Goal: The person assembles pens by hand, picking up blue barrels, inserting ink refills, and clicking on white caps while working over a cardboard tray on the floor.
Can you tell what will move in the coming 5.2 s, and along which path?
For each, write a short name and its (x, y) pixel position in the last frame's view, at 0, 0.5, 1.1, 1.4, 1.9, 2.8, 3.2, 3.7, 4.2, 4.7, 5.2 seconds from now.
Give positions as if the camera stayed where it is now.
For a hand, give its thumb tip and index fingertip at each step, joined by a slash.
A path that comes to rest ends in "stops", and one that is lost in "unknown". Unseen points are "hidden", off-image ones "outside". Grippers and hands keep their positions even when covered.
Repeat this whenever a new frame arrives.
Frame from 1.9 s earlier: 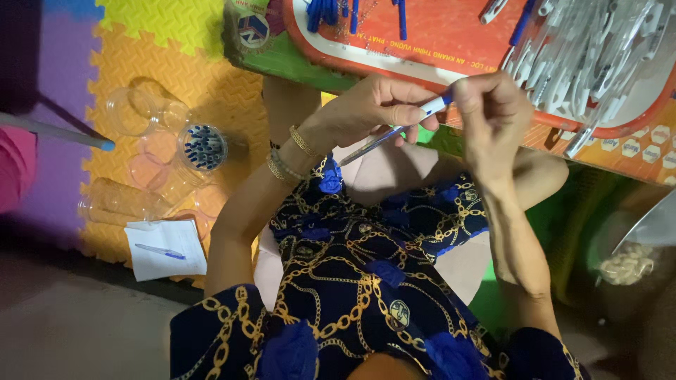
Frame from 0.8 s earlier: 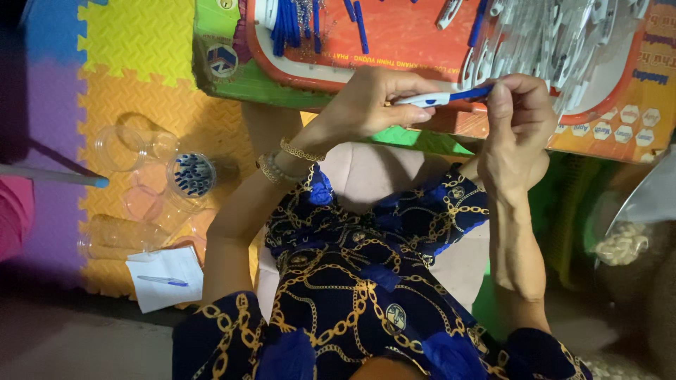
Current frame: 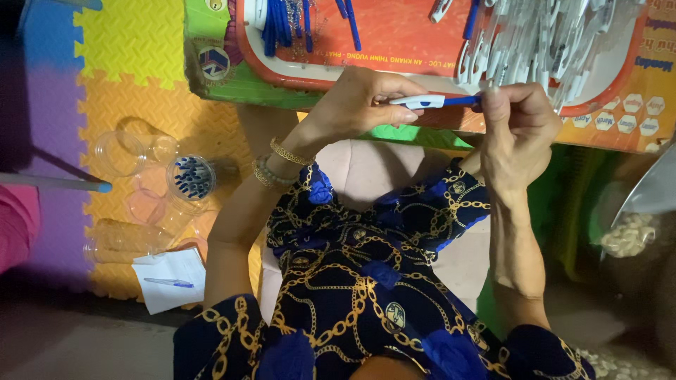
clear pen barrel with white clip: (409, 102) (400, 102) (397, 103) (398, 103) (400, 106) (339, 105) (163, 87) (191, 121) hidden hidden hidden
blue pen plunger tube: (463, 101) (463, 102) (457, 100) (454, 102) (449, 106) (231, 81) (151, 72) hidden hidden hidden hidden
left hand: (417, 117)/(430, 101) (408, 119)/(423, 99) (408, 121)/(420, 101) (407, 120)/(419, 100) (405, 118)/(420, 101) (330, 110)/(337, 98) (174, 90)/(179, 86) (200, 142)/(202, 146) (206, 164)/(196, 149) (218, 152)/(184, 137) (238, 128)/(220, 111)
right hand: (494, 88)/(489, 101) (511, 86)/(503, 104) (493, 92)/(491, 87) (486, 98)/(485, 93) (474, 99)/(473, 104) (433, 106)/(435, 78) (577, 86)/(568, 77) (547, 71)/(540, 66) (459, 12)/outside (444, 6)/outside outside

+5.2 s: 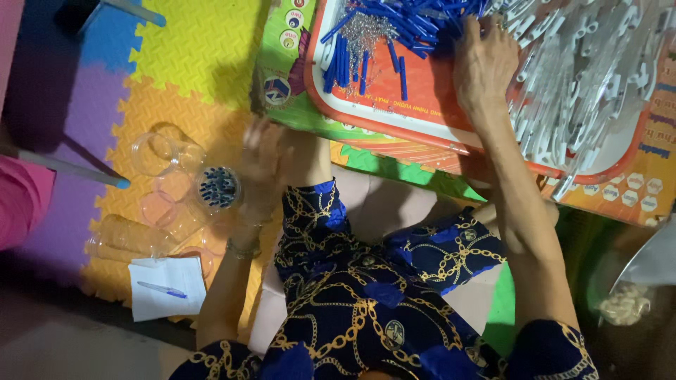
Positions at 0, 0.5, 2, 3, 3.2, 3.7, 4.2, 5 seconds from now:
thin blue ink refill: hidden hidden (450, 73) (410, 78) (403, 89) (506, 109) (501, 117) (494, 125)
tiny metal spring: hidden hidden hidden hidden hidden (436, 89) (441, 97) (437, 120)
left hand: (286, 145)/(278, 128) (345, 80)/(349, 72) (370, 49)/(366, 47) (371, 42)/(379, 41) (377, 46)/(383, 40) (423, 88)/(424, 79) (430, 95)/(428, 86) (428, 121)/(427, 114)
right hand: (463, 38)/(466, 27) (468, 43)/(479, 29) (481, 89)/(475, 94) (442, 106)/(441, 103) (426, 120)/(425, 116) (452, 96)/(466, 94) (451, 103)/(461, 103) (441, 123)/(450, 116)

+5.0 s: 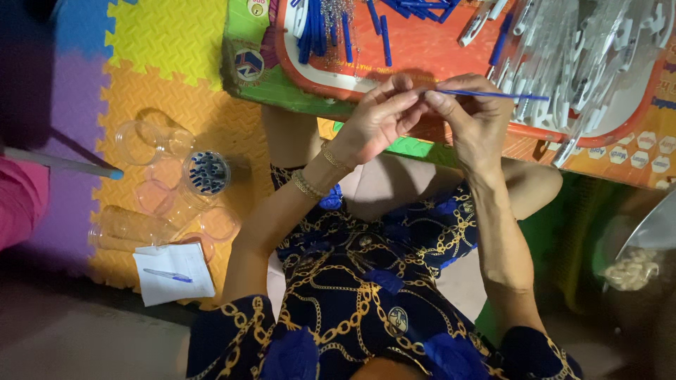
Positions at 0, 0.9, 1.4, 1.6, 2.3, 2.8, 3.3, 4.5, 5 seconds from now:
thin blue ink refill: (486, 94) (424, 82) (349, 15) (353, 25) (354, 28) (369, 25) hidden hidden hidden
clear pen barrel with white clip: (487, 13) (479, 24) (432, 55) (408, 65) (393, 68) (380, 57) (382, 70) (387, 105) (390, 111)
left hand: (413, 93)/(413, 85) (410, 107)/(415, 108) (385, 55)/(387, 46) (382, 52)/(383, 42) (375, 53)/(381, 44) (387, 63)/(396, 35) (391, 73)/(402, 56) (390, 110)/(401, 91) (405, 119)/(412, 100)
right hand: (426, 94)/(436, 86) (482, 22)/(472, 16) (442, 33)/(437, 38) (420, 59)/(418, 53) (395, 75)/(395, 61) (388, 70)/(388, 59) (421, 1)/(425, 20) (441, 83)/(449, 54) (454, 88)/(458, 71)

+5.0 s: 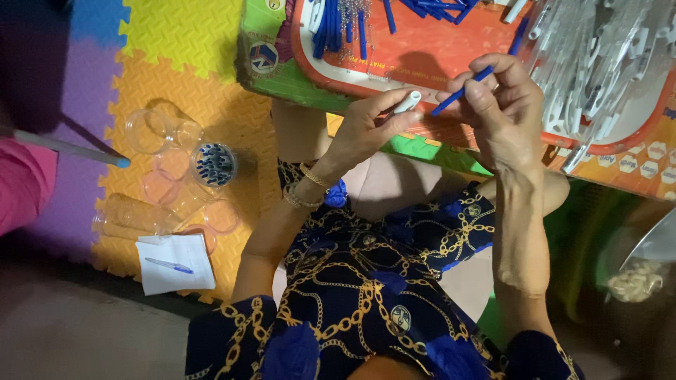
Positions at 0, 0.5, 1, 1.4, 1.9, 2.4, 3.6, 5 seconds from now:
clear pen barrel with white clip: (405, 104) (407, 107) (408, 103) (425, 113) (427, 118) (429, 117) (430, 122) (423, 121)
blue pen plunger tube: (463, 91) (458, 96) (457, 98) (480, 88) (487, 95) (487, 96) (485, 103) (477, 104)
left hand: (417, 115)/(424, 97) (431, 117)/(433, 108) (431, 107)/(435, 110) (433, 128)/(419, 130) (420, 131)/(432, 108) (419, 125)/(437, 108) (418, 134)/(435, 117) (412, 132)/(428, 125)
right hand: (469, 86)/(473, 69) (458, 90)/(467, 82) (469, 92)/(469, 86) (501, 76)/(498, 78) (514, 81)/(508, 81) (510, 81)/(506, 87) (486, 93)/(502, 86) (483, 95)/(496, 87)

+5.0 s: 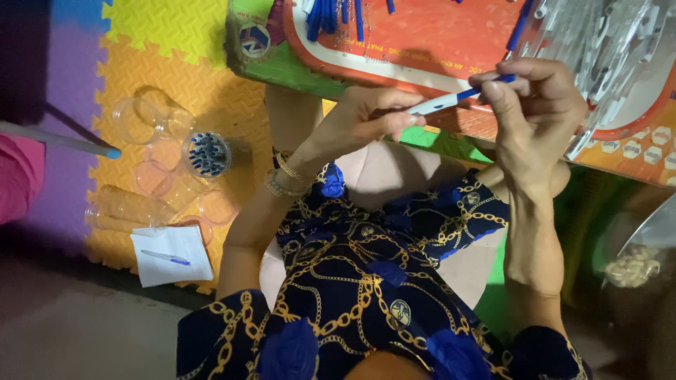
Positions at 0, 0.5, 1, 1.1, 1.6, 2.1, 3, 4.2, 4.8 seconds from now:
clear pen barrel with white clip: (426, 108) (432, 104) (435, 103) (436, 100) (437, 103) (432, 104) (425, 138) (434, 118) (439, 119)
blue pen plunger tube: (483, 89) (480, 88) (477, 89) (476, 89) (473, 91) hidden hidden (470, 115) (485, 115)
left hand: (413, 119)/(430, 111) (419, 116)/(438, 101) (428, 116)/(447, 99) (424, 115)/(446, 92) (426, 119)/(442, 103) (424, 118)/(444, 99) (416, 142)/(437, 130) (417, 130)/(434, 116) (426, 130)/(441, 114)
right hand: (489, 78)/(503, 70) (481, 83)/(495, 72) (472, 103)/(470, 76) (472, 95)/(467, 72) (480, 81)/(482, 82) (471, 99)/(467, 89) (455, 142)/(458, 136) (477, 111)/(477, 108) (506, 105)/(500, 111)

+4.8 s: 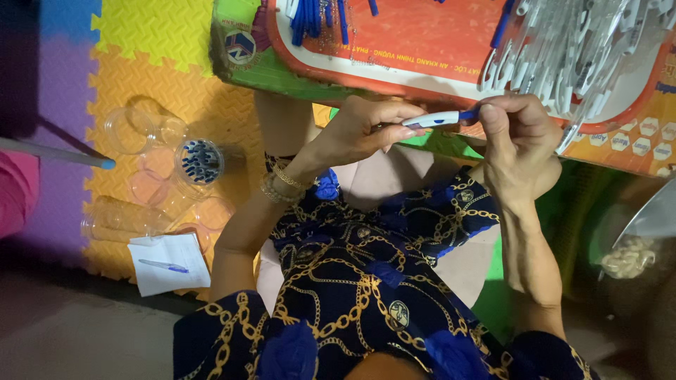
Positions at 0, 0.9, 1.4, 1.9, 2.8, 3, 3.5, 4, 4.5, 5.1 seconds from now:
clear pen barrel with white clip: (425, 120) (419, 120) (412, 121) (412, 123) (413, 128) (414, 132) (414, 130) (414, 125) (413, 126) (413, 132)
blue pen plunger tube: (470, 114) (468, 111) (476, 113) (470, 116) (466, 124) (466, 128) (464, 124) (468, 117) (466, 119) (465, 128)
left hand: (413, 131)/(426, 115) (412, 130)/(425, 123) (408, 131)/(422, 115) (399, 133)/(416, 125) (401, 138)/(415, 121) (403, 143)/(420, 130) (400, 140)/(418, 129) (403, 137)/(417, 115) (400, 138)/(415, 121) (401, 144)/(416, 130)
right hand: (489, 104)/(485, 110) (491, 104)/(491, 105) (517, 102)/(518, 105) (508, 102)/(509, 112) (491, 114)/(502, 119) (492, 116)/(500, 121) (490, 114)/(492, 112) (499, 103)/(501, 109) (496, 104)/(499, 107) (495, 117)/(498, 119)

